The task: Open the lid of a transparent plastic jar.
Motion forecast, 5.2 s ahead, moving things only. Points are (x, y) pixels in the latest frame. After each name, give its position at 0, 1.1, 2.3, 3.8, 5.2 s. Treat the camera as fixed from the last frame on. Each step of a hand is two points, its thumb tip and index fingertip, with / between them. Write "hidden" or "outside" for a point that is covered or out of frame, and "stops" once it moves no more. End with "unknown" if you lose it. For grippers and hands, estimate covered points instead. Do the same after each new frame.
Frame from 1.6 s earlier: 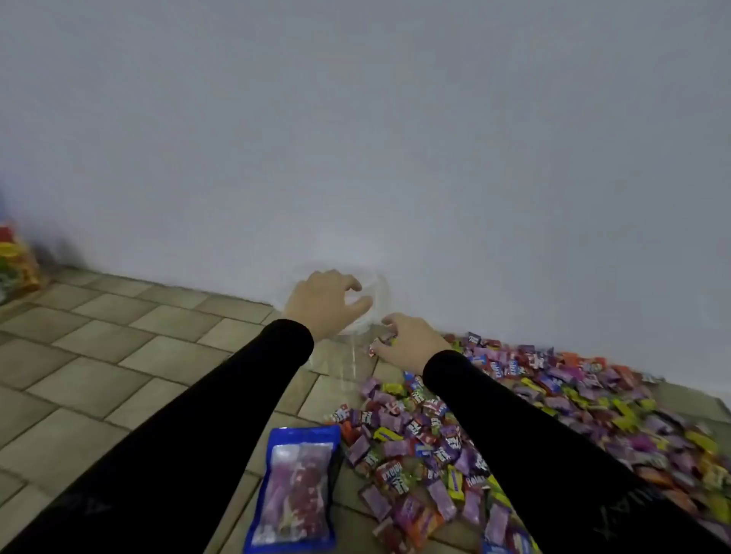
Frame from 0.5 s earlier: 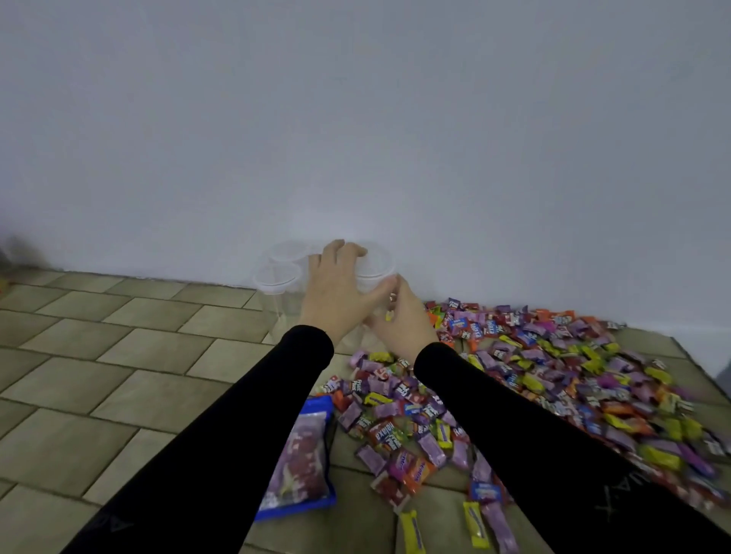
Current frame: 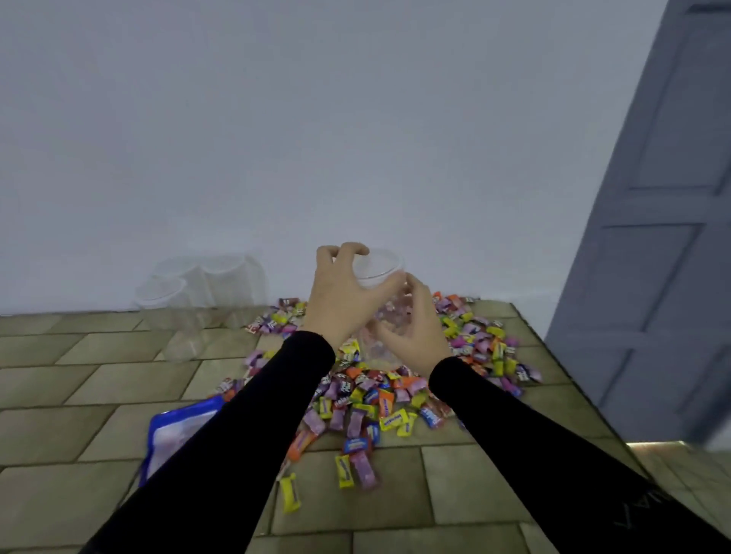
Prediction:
tall transparent plastic jar: (380, 318) (549, 438) (542, 452) (551, 447) (558, 438)
round clear lid with white rim and clips: (375, 265) (555, 382) (538, 393) (549, 390) (565, 373)
left hand: (402, 274)/(374, 251) (610, 409)/(529, 354) (517, 354)/(522, 382) (544, 379)/(530, 421) (543, 361)/(530, 363)
right hand: (366, 318)/(395, 276) (526, 441)/(519, 383) (546, 352)/(563, 386) (545, 363)/(540, 377) (554, 465)/(546, 379)

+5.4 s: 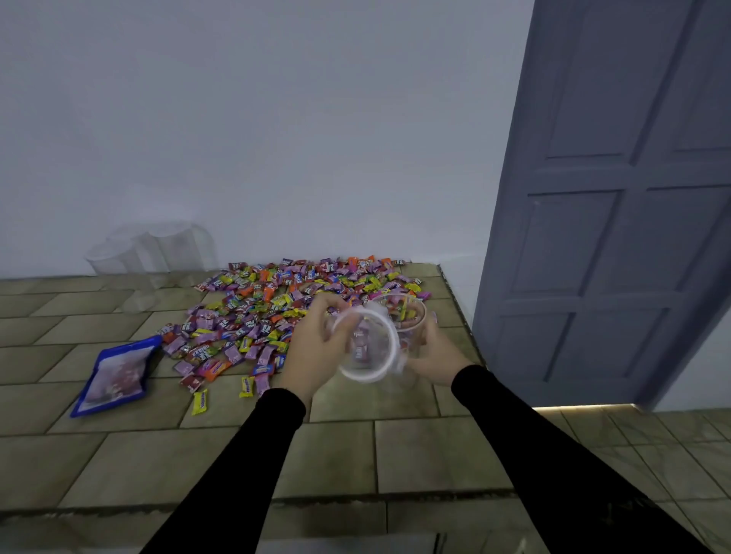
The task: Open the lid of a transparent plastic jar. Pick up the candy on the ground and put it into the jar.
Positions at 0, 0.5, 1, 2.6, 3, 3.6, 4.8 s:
tall transparent plastic jar: (396, 338) (396, 351) (395, 351) (402, 363) stops
round clear lid with white rim and clips: (364, 344) (400, 420) stops
handful of wrapped candies with red wrappers: hidden hidden hidden hidden (353, 326) (351, 278) (375, 286)
handful of wrapped candies with blue and purple wrappers: hidden hidden hidden hidden (412, 335) (429, 271) (409, 279)
left hand: (355, 312)/(350, 311) (386, 389)/(380, 397) (387, 385)/(375, 388) (383, 330)/(374, 326) (361, 331)/(364, 326) (360, 265)/(352, 255) (390, 280)/(389, 279)

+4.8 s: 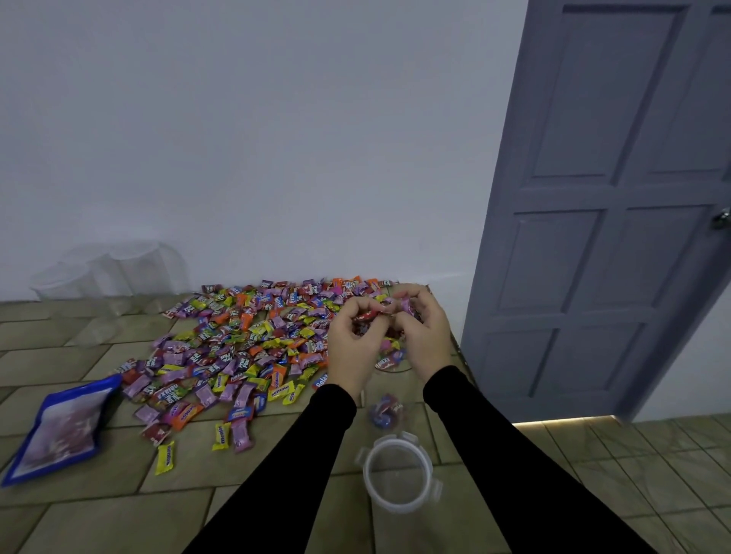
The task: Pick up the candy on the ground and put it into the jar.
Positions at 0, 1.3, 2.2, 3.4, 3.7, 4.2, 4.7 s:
handful of wrapped candies with red wrappers: (367, 316) (380, 411) hidden hidden hidden hidden hidden
handful of wrapped candies with blue and purple wrappers: (403, 308) (387, 419) hidden hidden hidden hidden hidden
handful of wrapped candies with yellow wrappers: hidden hidden hidden (371, 287) (366, 280) (355, 274) (351, 252)
handful of wrapped candies with pink wrappers: hidden hidden (393, 311) (384, 304) (383, 295) (384, 273) (386, 245)
left hand: (386, 315)/(385, 314) (367, 299)/(367, 306) (390, 287)/(390, 276) (368, 291)/(376, 286) (369, 281)/(373, 274) (358, 270)/(359, 264) (361, 247)/(359, 236)
right hand: (397, 321)/(389, 301) (404, 299)/(395, 301) (381, 306)/(391, 300) (378, 301)/(384, 308) (376, 291)/(379, 302) (379, 268)/(381, 280) (382, 238)/(384, 240)

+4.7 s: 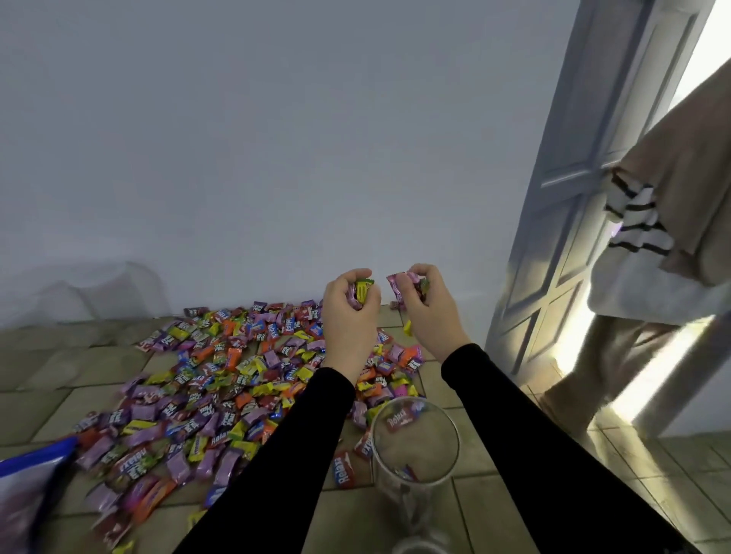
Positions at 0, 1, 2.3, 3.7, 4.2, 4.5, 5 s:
handful of wrapped candies with yellow wrappers: (360, 292) (378, 365) (410, 504) hidden hidden hidden hidden
handful of wrapped candies with pink wrappers: (407, 286) (432, 361) (418, 524) hidden hidden hidden hidden
left hand: (372, 284)/(370, 269) (405, 357)/(393, 328) (399, 356)/(414, 353) (368, 327)/(361, 317) (374, 315)/(367, 298) (374, 318)/(370, 304) (375, 327)/(365, 331)
right hand: (401, 273)/(402, 275) (414, 338)/(411, 353) (422, 358)/(405, 358) (388, 328)/(385, 329) (379, 324)/(385, 304) (379, 326)/(383, 307) (372, 341)/(379, 336)

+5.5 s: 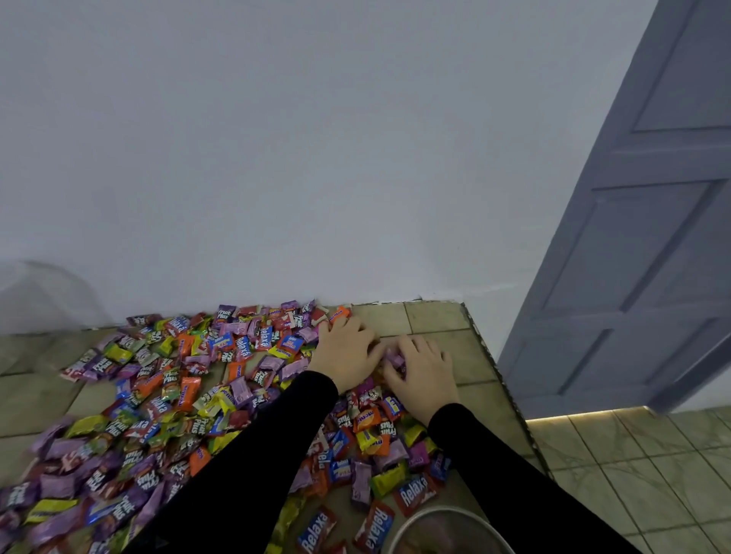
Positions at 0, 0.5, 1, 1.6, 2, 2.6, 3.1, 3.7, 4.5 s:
handful of wrapped candies with yellow and red wrappers: hidden hidden (357, 349) (319, 317) (361, 380) (392, 511) (381, 522) (421, 547) outside
handful of wrapped candies with purple and red wrappers: (395, 359) (387, 355) (394, 344) (403, 318) (455, 392) (495, 518) (468, 524) outside outside
left hand: (382, 340)/(371, 339) (366, 334)/(368, 335) (348, 348)/(357, 332) (324, 303)/(335, 289) (362, 327)/(372, 300) (417, 478)/(437, 467) (419, 470)/(425, 444) (423, 497)/(431, 508) (378, 411)/(387, 418)
right hand: (388, 361)/(394, 357) (378, 353)/(380, 350) (381, 334)/(379, 346) (399, 291)/(382, 305) (451, 311)/(422, 333) (450, 466)/(447, 483) (449, 523)/(440, 524) (447, 531)/(439, 510) (445, 392)/(442, 419)

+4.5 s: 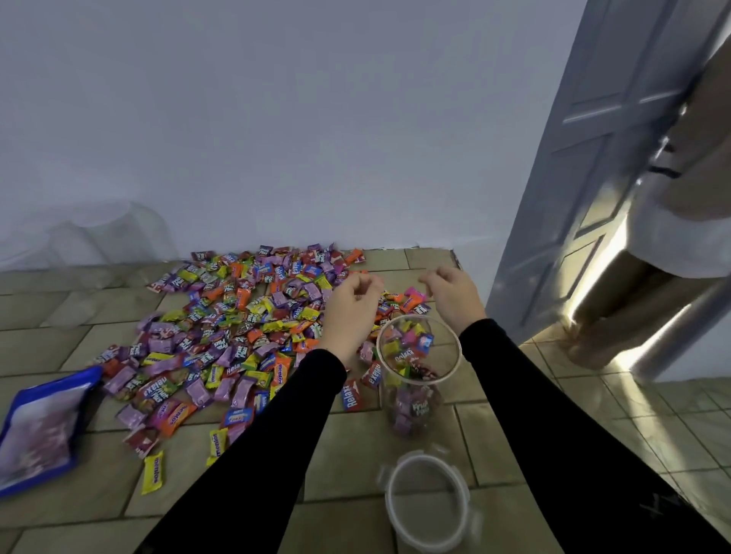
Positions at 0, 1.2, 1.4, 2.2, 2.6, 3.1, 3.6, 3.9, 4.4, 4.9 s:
handful of wrapped candies with dark red and purple wrappers: hidden hidden (373, 291) (358, 264) (363, 237) (375, 259) (387, 281) (382, 280) (378, 290) (402, 381)
handful of wrapped candies with orange and yellow wrappers: hidden (390, 300) (392, 301) (397, 262) (408, 241) (415, 261) (422, 286) (422, 278) (422, 276) (409, 354)
left hand: (379, 280)/(385, 288) (378, 285)/(374, 277) (375, 283)/(369, 280) (359, 261)/(358, 256) (371, 232)/(374, 233) (394, 245)/(399, 243) (402, 270)/(411, 265) (397, 269)/(399, 262) (392, 271)/(396, 270) (379, 270)/(407, 269)
right hand: (424, 276)/(420, 289) (384, 296)/(386, 285) (387, 291)/(387, 287) (389, 253)/(379, 255) (410, 218)/(396, 219) (420, 230)/(398, 230) (414, 258)/(405, 257) (410, 261)/(404, 258) (406, 282)/(409, 274) (408, 263)/(403, 296)

